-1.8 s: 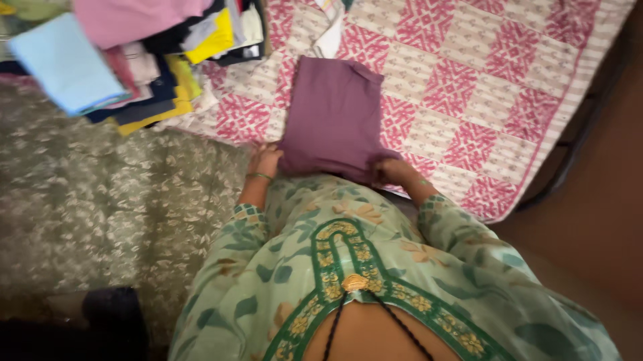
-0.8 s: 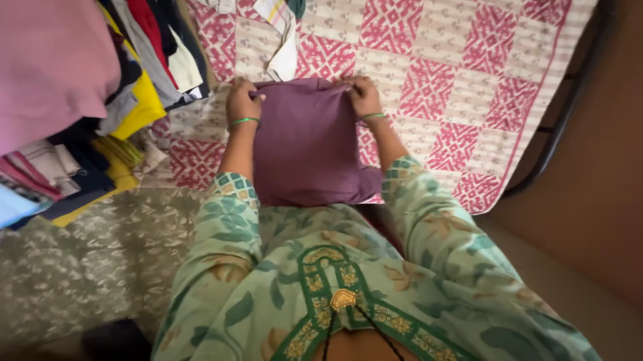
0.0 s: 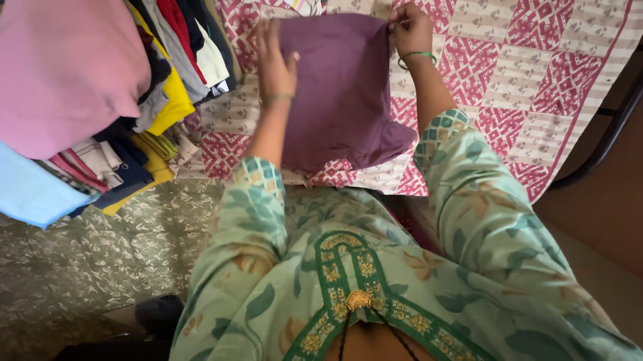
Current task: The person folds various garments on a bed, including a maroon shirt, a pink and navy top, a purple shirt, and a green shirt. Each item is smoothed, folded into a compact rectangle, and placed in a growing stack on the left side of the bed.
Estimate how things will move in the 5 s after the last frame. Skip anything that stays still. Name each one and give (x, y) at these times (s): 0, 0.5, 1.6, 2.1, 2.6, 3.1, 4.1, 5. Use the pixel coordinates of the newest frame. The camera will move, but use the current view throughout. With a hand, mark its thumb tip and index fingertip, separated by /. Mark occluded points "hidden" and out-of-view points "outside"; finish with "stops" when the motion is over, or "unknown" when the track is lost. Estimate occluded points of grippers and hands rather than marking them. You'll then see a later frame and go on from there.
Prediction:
purple printed T-shirt: (337, 90) (333, 95) (327, 104) (308, 103) (309, 110) (312, 121) (310, 117) (319, 137)
left hand: (296, 52)/(274, 17) (317, 179)/(308, 159) (275, 164)/(244, 144) (267, 152)/(269, 148) (268, 154)/(253, 153) (288, 183)/(283, 170) (328, 189)/(327, 141) (309, 173)/(313, 154)
right hand: (395, 25)/(395, 18) (408, 61)/(422, 45) (360, 142)/(371, 133) (272, 180)/(259, 160) (324, 182)/(312, 163) (338, 185)/(324, 175) (336, 163)/(334, 152) (362, 126)/(382, 108)

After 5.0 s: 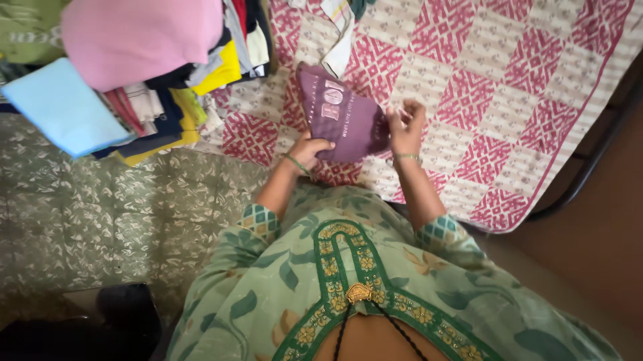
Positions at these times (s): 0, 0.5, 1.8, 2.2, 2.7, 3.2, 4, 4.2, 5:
purple printed T-shirt: (344, 118) (284, 108) outside outside outside stops
teal green Osaka T-shirt: (360, 7) (360, 7) (360, 7) (360, 7) (360, 7) outside (404, 39) (365, 128) (427, 207)
left hand: (332, 145)/(337, 129) (282, 131)/(289, 107) outside outside (325, 46)/(343, 2) (327, 47)/(342, 15) (380, 34)/(374, 13) (363, 41)/(360, 36) outside
right hand: (388, 107)/(407, 97) (323, 89)/(304, 82) outside outside (348, 18)/(349, 13) (347, 20)/(347, 3) (427, 4)/outside (437, 13)/(438, 5) (588, 24)/(587, 25)

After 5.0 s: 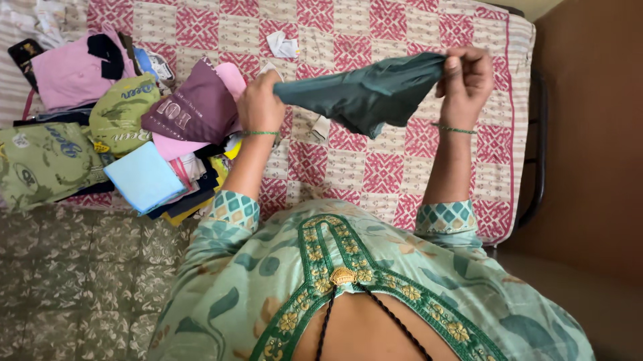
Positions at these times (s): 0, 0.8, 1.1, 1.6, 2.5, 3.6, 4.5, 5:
teal green Osaka T-shirt: (367, 92) (401, 108) (339, 138) (335, 131) (330, 137) (350, 124) (308, 117) (350, 113)
left hand: (273, 91)/(276, 82) (321, 104)/(323, 94) (340, 89)/(343, 99) (341, 105)/(337, 85) (330, 119)/(334, 93) (335, 128)/(347, 116) (341, 93)/(345, 81) (373, 107)/(371, 94)
right hand: (456, 54)/(457, 55) (506, 69)/(509, 70) (361, 134)/(359, 124) (337, 124)/(343, 119) (344, 106)/(344, 106) (355, 87)/(358, 84) (292, 198)/(294, 194) (411, 45)/(407, 41)

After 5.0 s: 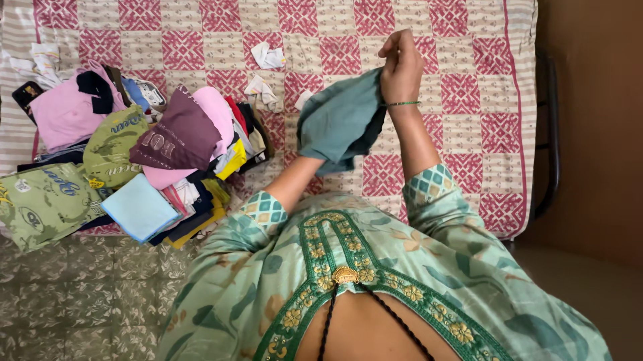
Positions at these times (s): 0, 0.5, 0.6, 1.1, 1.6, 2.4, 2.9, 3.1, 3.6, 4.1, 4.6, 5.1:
teal green Osaka T-shirt: (340, 120) (313, 106) (311, 105) (356, 140) (315, 144) (338, 112) (352, 108) (359, 112) (386, 108) (362, 105) (401, 94) (351, 95)
left hand: (360, 113)/(357, 100) (338, 84)/(330, 75) (346, 97)/(339, 84) (337, 158)/(342, 157) (274, 134)/(277, 136) (252, 98)/(278, 93) (284, 119)/(276, 102) (294, 131)/(282, 116) (317, 112)/(304, 116) (287, 112)/(316, 106) (375, 122)/(378, 110) (336, 86)/(336, 74)
right hand: (392, 47)/(388, 43) (326, 146)/(322, 138) (324, 132)/(323, 120) (359, 97)/(355, 92) (345, 143)/(332, 139) (395, 91)/(384, 83) (461, 65)/(411, 77) (433, 72)/(425, 75) (445, 112)/(398, 99) (467, 57)/(433, 57) (408, 94)/(400, 70) (423, 88)/(418, 82)

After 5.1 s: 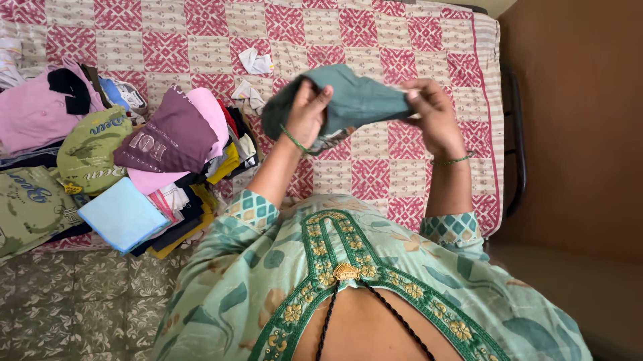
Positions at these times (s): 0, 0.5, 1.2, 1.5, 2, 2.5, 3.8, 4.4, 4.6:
teal green Osaka T-shirt: (342, 100) (354, 100) (317, 171) (319, 158) (349, 107) (312, 107) (329, 118) (329, 100) (332, 68)
left hand: (328, 92)/(327, 80) (348, 107)/(347, 95) (384, 128)/(367, 124) (365, 106)/(355, 100) (315, 118)/(313, 114) (264, 59)/(266, 66) (286, 118)/(273, 107) (261, 65)/(259, 56) (247, 62)/(249, 54)
right hand: (411, 95)/(406, 89) (375, 105)/(383, 79) (332, 139)/(330, 111) (345, 121)/(332, 101) (380, 88)/(349, 83) (354, 123)/(357, 122) (388, 107)/(399, 96) (412, 62)/(411, 54) (434, 57)/(422, 47)

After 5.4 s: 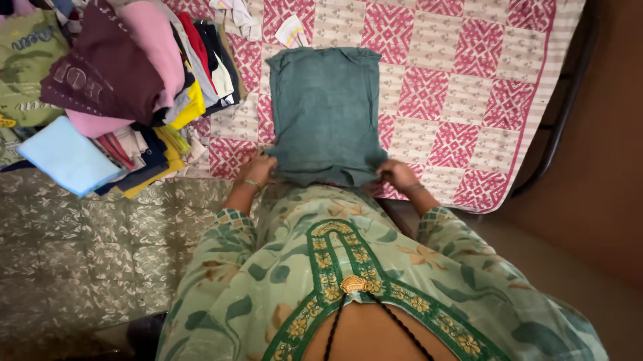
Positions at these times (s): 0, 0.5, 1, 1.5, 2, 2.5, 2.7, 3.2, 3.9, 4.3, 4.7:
teal green Osaka T-shirt: (325, 118) (316, 87) (319, 104) (301, 84) (294, 94) (311, 100) (304, 103) (208, 124) (78, 63) (87, 57) (92, 49)
left hand: (268, 169)/(272, 165) (277, 84)/(265, 62) (288, 127)/(277, 126) (296, 129)/(284, 110) (288, 109)/(288, 105) (296, 127)/(292, 111) (276, 124)/(255, 112) (167, 130)/(189, 107) (66, 98)/(71, 81) (88, 105)/(77, 108) (129, 104)/(51, 85)
right hand: (385, 174)/(380, 171) (385, 78)/(389, 57) (356, 112)/(361, 114) (303, 123)/(304, 99) (314, 123)/(309, 110) (340, 89)/(315, 94) (312, 103)/(301, 108) (208, 104)/(205, 83) (92, 32)/outside (110, 21)/outside (148, 24)/outside

